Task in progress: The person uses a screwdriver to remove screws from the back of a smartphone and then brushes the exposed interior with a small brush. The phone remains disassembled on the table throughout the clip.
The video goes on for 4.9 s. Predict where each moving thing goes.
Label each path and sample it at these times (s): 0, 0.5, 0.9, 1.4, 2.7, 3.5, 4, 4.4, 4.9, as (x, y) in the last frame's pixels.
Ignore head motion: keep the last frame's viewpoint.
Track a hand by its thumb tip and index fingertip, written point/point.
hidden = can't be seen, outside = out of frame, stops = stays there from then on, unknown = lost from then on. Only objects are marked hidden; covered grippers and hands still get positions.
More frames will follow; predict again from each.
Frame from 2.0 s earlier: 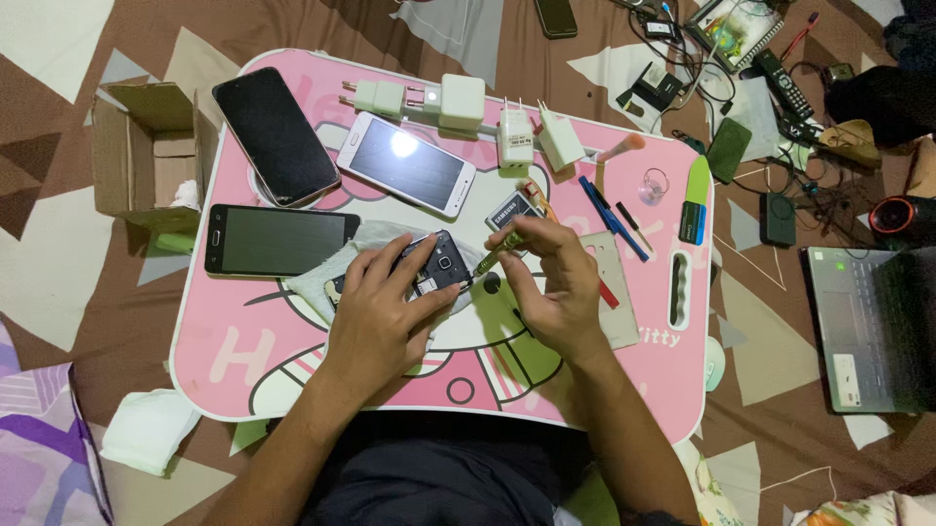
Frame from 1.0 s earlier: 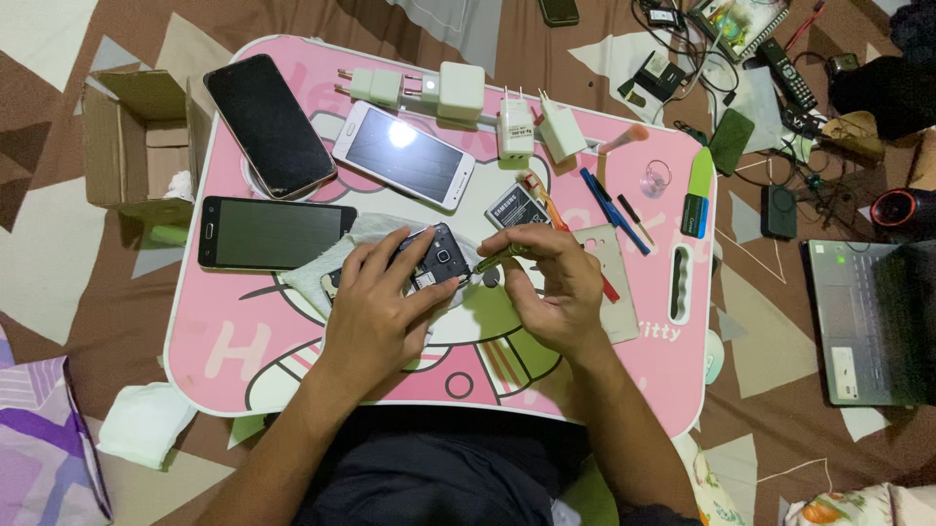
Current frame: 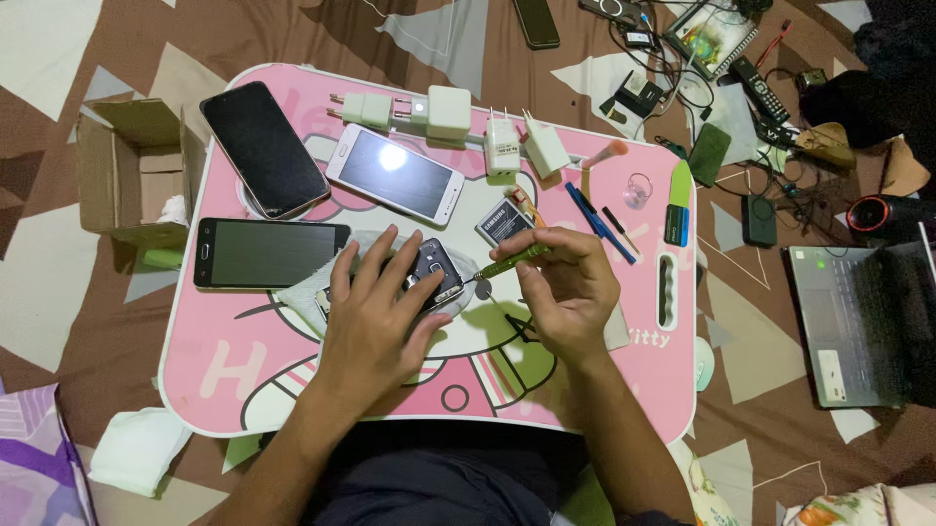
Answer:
green precision screwdriver: (509, 263) (513, 271) (528, 274) (716, 344) (702, 365) (519, 260) (509, 251) stops
black smartphone with exposed back: (392, 288) (391, 293) (403, 291) (406, 276) (406, 276) (420, 299) (432, 289) stops
left hand: (445, 322)/(438, 276) (459, 300)/(460, 288) (472, 303)/(471, 293) (536, 308)/(533, 298) (478, 259)/(506, 223) (435, 341)/(452, 254) stops
right hand: (524, 265)/(540, 235) (527, 271)/(546, 240) (537, 276)/(560, 245) (740, 353)/(785, 333) (727, 374)/(759, 357) (536, 259)/(561, 230) (515, 250)/(535, 222) (514, 252)/(534, 223) (495, 265)/(528, 244)

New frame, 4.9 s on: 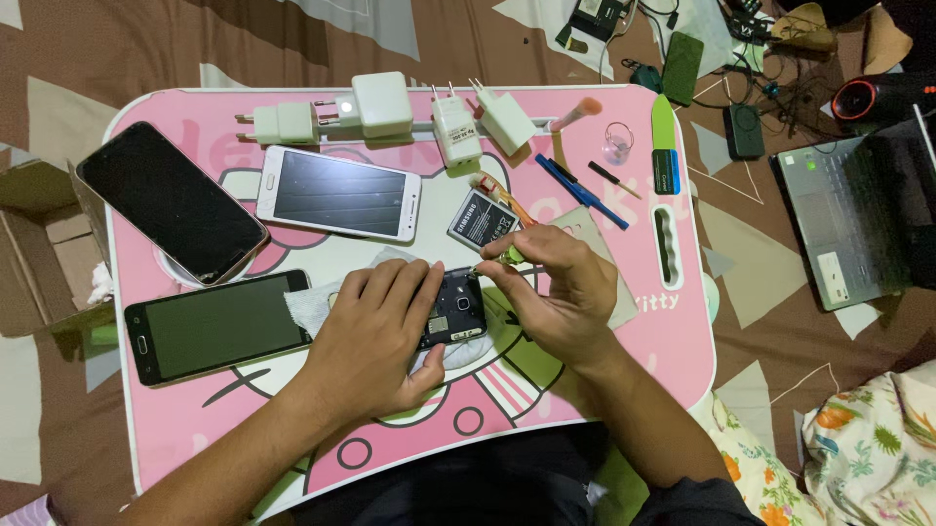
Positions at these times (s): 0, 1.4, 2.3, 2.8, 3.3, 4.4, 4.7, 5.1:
right hand: (484, 269)/(518, 244) (492, 258)/(502, 234) (492, 263)/(512, 240) (485, 267)/(506, 242) (501, 263)/(513, 236) (486, 264)/(512, 233) (499, 262)/(534, 221) (485, 271)/(507, 245)

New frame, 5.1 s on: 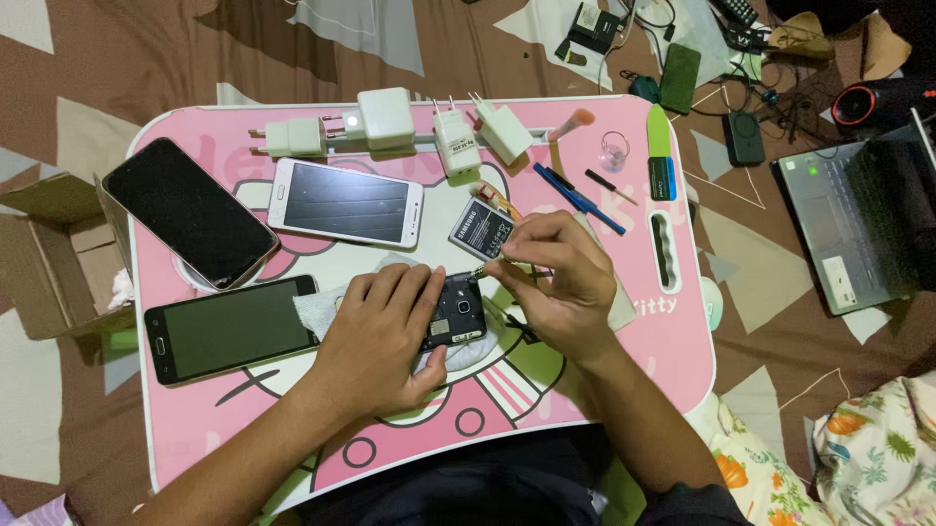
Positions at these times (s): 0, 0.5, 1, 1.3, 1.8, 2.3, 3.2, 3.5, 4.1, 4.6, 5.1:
right hand: (486, 274)/(506, 248) (488, 267)/(504, 241) (496, 264)/(509, 238) (510, 258)/(516, 225) (498, 266)/(515, 227) (496, 261)/(513, 221) (492, 262)/(513, 220) (495, 264)/(505, 224) (505, 264)/(514, 223) stops

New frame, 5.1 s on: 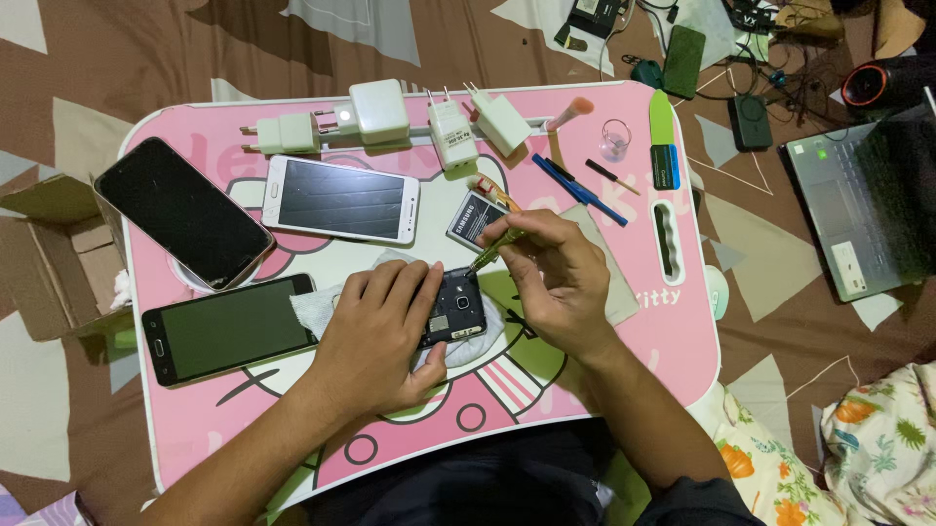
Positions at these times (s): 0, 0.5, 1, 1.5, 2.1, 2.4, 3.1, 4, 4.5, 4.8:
left hand: (442, 352)/(432, 268) (439, 351)/(432, 266) (439, 351)/(432, 267) (439, 351)/(432, 267) (439, 351)/(431, 267) (440, 351)/(433, 266) (441, 352)/(433, 268) (439, 352)/(452, 273) stops
right hand: (505, 251)/(510, 217) (491, 254)/(511, 228) (481, 259)/(495, 236) (492, 259)/(504, 229) (487, 269)/(497, 241) (487, 262)/(502, 230) (482, 267)/(493, 233) (495, 260)/(503, 232) (497, 263)/(510, 234) (487, 262)/(508, 231)

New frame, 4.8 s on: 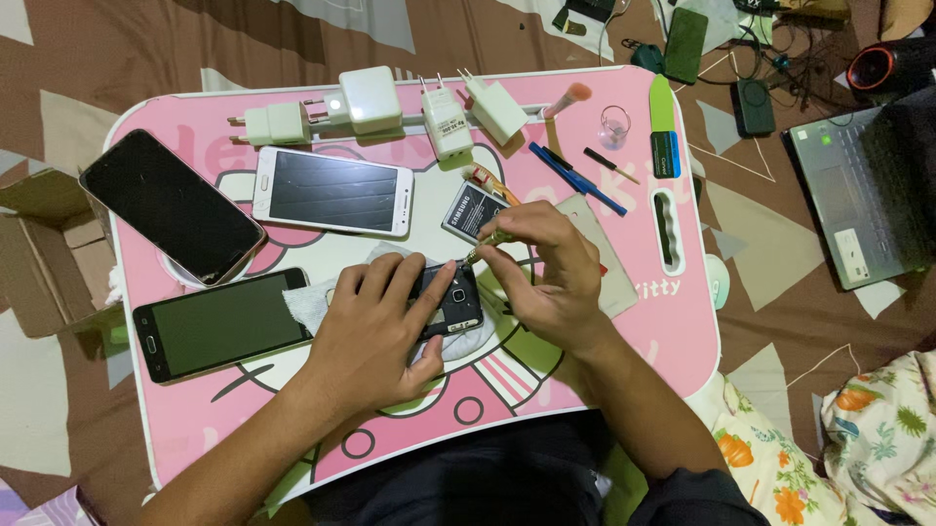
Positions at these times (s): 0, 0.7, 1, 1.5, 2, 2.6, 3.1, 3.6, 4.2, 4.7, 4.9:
green precision screwdriver: (487, 245) (497, 251) (498, 255) hidden hidden hidden (631, 233) (607, 235) (662, 226) (620, 284) (559, 288)
left hand: (437, 344)/(444, 263) (437, 345)/(442, 264) (437, 345)/(437, 258) (439, 345)/(433, 258) (438, 345)/(434, 258) (438, 345)/(434, 258) (436, 339)/(432, 257) (435, 340)/(438, 256) (436, 342)/(437, 258) (435, 358)/(427, 264) (436, 356)/(417, 269)
right hand: (483, 253)/(504, 221) (512, 252)/(518, 229) (494, 263)/(481, 245) (463, 273)/(471, 264) (466, 275)/(472, 262) (476, 276)/(476, 260) (619, 243)/(621, 234) (602, 242)/(605, 236) (649, 231)/(643, 203) (641, 263)/(621, 238) (592, 267)/(578, 253)

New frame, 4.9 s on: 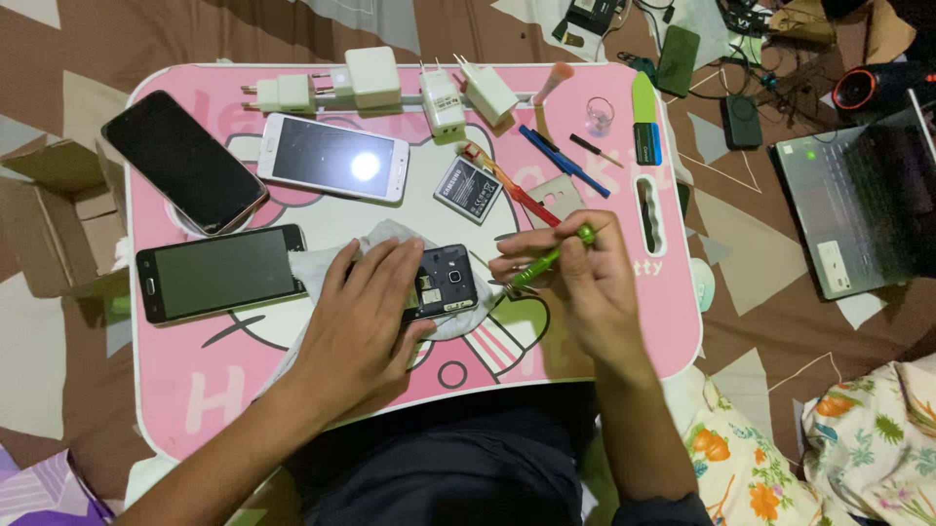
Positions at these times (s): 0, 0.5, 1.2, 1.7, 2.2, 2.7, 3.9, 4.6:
green precision screwdriver: (543, 263) (515, 249) (527, 263) (511, 276) (529, 299) (485, 296) (452, 297) (454, 303)
right hand: (572, 243)/(560, 232) (535, 235)/(529, 223) (545, 239)/(545, 224) (517, 259)/(509, 231) (536, 293)/(540, 247) (462, 301)/(505, 273) (441, 312)/(450, 279) (464, 308)/(439, 296)

